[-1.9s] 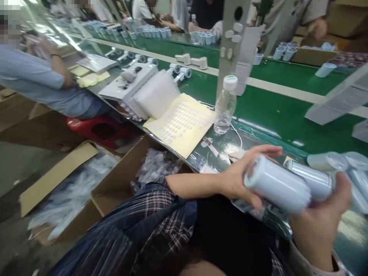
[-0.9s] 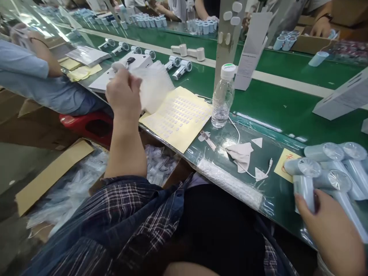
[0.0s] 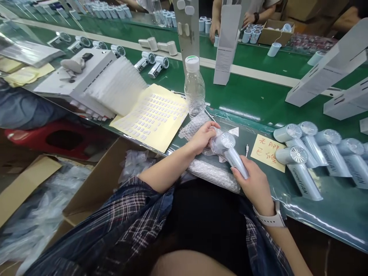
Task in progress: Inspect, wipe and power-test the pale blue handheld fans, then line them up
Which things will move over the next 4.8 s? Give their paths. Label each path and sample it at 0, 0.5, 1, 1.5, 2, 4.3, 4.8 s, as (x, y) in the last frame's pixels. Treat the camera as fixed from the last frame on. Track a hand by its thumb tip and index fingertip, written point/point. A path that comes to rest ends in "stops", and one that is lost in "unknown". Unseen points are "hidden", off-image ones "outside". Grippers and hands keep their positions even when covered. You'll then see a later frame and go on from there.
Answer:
pale blue handheld fan: (230, 152) (248, 160) (251, 165) (255, 162) (242, 166) hidden hidden
white product box: (227, 46) (227, 46) (227, 46) (227, 46) (227, 46) (283, 45) hidden
bubble wrap pouch: (198, 129) (232, 126) (262, 163) (253, 160) (241, 164) (298, 39) hidden
left hand: (217, 134)/(221, 129) (237, 159)/(260, 152) (204, 129)/(206, 108) (125, 104)/(102, 96) (107, 99)/(94, 99) unknown
right hand: (233, 167)/(236, 158) (250, 170)/(240, 159) (286, 169)/(287, 172) (261, 159)/(263, 150) (250, 177)/(237, 155) (277, 48)/(279, 42) unknown

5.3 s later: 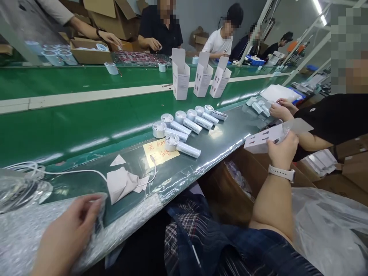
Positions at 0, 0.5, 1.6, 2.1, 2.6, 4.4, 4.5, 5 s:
pale blue handheld fan: (181, 146) (181, 146) (113, 217) (118, 223) (129, 233) hidden hidden hidden
pale blue handheld fan: (168, 132) (168, 132) (168, 132) (168, 132) (168, 132) (169, 145) (168, 146) (137, 178)
white product box: (273, 136) (239, 114) hidden hidden (223, 136) (223, 136) (223, 136) hidden
bubble wrap pouch: (49, 230) (42, 234) (13, 264) (23, 171) (18, 227) hidden hidden hidden
left hand: (97, 201)/(106, 203) (95, 203)/(102, 199) (79, 209)/(86, 189) (94, 226)/(128, 190) (97, 234)/(125, 193) unknown
right hand: (268, 138)/(279, 129) (239, 113)/(248, 102) (133, 214)/(132, 201) unknown

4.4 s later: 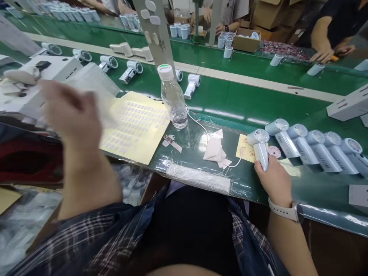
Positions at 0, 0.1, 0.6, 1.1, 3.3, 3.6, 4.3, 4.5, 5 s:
pale blue handheld fan: (260, 147) (260, 147) (227, 154) (215, 163) hidden hidden hidden hidden hidden
pale blue handheld fan: (282, 136) (282, 136) (282, 136) (282, 136) (274, 145) (260, 153) (211, 155) (202, 154) (216, 150)
bubble wrap pouch: hidden (131, 114) (181, 144) (175, 140) hidden hidden hidden hidden hidden
bubble wrap pouch: hidden hidden hidden hidden hidden (141, 113) (170, 141) (165, 140) (173, 153)
right hand: (259, 161)/(264, 163) (257, 162)/(263, 165) (232, 170)/(233, 162) (219, 169)/(221, 158) (273, 160)/(278, 160) (259, 171)/(267, 170) (215, 173)/(218, 164) (207, 171)/(211, 162) (220, 169)/(221, 160)

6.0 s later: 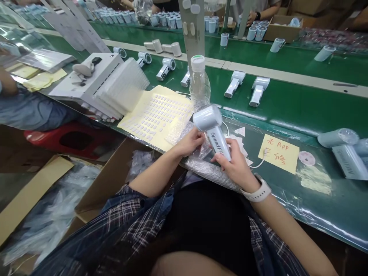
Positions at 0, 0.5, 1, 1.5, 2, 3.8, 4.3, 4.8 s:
pale blue handheld fan: (213, 130) (202, 135) (212, 144) (221, 153) (225, 160) hidden hidden hidden
pale blue handheld fan: (344, 150) (344, 150) (344, 150) (344, 150) (344, 150) (326, 151) hidden hidden
bubble wrap pouch: (190, 136) (193, 150) (188, 143) (182, 136) (189, 129) hidden hidden hidden
bubble wrap pouch: hidden hidden hidden hidden hidden (123, 83) (109, 83) (203, 133)
left hand: (211, 141)/(206, 137) (207, 140)/(200, 142) (206, 145)/(205, 140) (209, 144)/(207, 133) (211, 150)/(219, 144) (125, 87)/(110, 84) (85, 78)/(89, 79) (223, 147)/(226, 146)
right hand: (213, 154)/(219, 145) (209, 153)/(213, 146) (216, 161)/(220, 155) (228, 168)/(228, 161) (228, 167)/(230, 157) (323, 162)/(329, 172) unknown

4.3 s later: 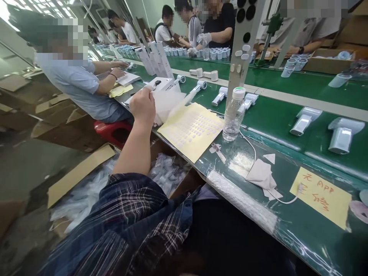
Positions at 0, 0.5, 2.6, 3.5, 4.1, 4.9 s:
pale blue fan with display: (305, 120) (305, 120) (305, 120) (273, 146) (262, 137) (254, 137)
pale blue fan with display: (343, 134) (343, 134) (343, 134) (292, 145) (283, 136) (276, 133)
bubble wrap pouch: (164, 98) (230, 150) hidden hidden hidden hidden
left hand: (151, 94)/(153, 95) (249, 169)/(252, 168) (275, 253)/(281, 237) (270, 133)/(283, 152) (258, 122)/(272, 142) (241, 118)/(263, 143)

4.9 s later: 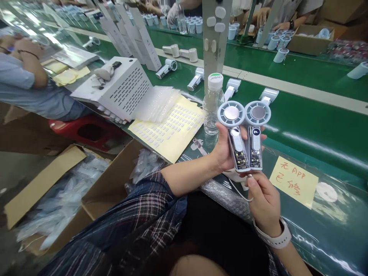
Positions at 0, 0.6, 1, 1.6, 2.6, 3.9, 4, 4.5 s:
pale blue fan with display: (235, 132) (235, 133) (243, 136) (254, 141) (255, 134) (247, 137) (250, 138) (259, 143)
pale blue fan with display: (256, 132) (257, 130) (329, 154) (299, 153) (302, 154) (292, 156) (290, 155) (353, 187)
left hand: (219, 114)/(243, 140) (224, 127)/(248, 142) unknown
right hand: (249, 175)/(243, 184) (259, 172)/(252, 181) (284, 167)/(295, 153) (289, 163)/(288, 155) (292, 162)/(292, 156) (316, 153)/(284, 155) (313, 153)/(282, 152) (295, 163)/(307, 156)

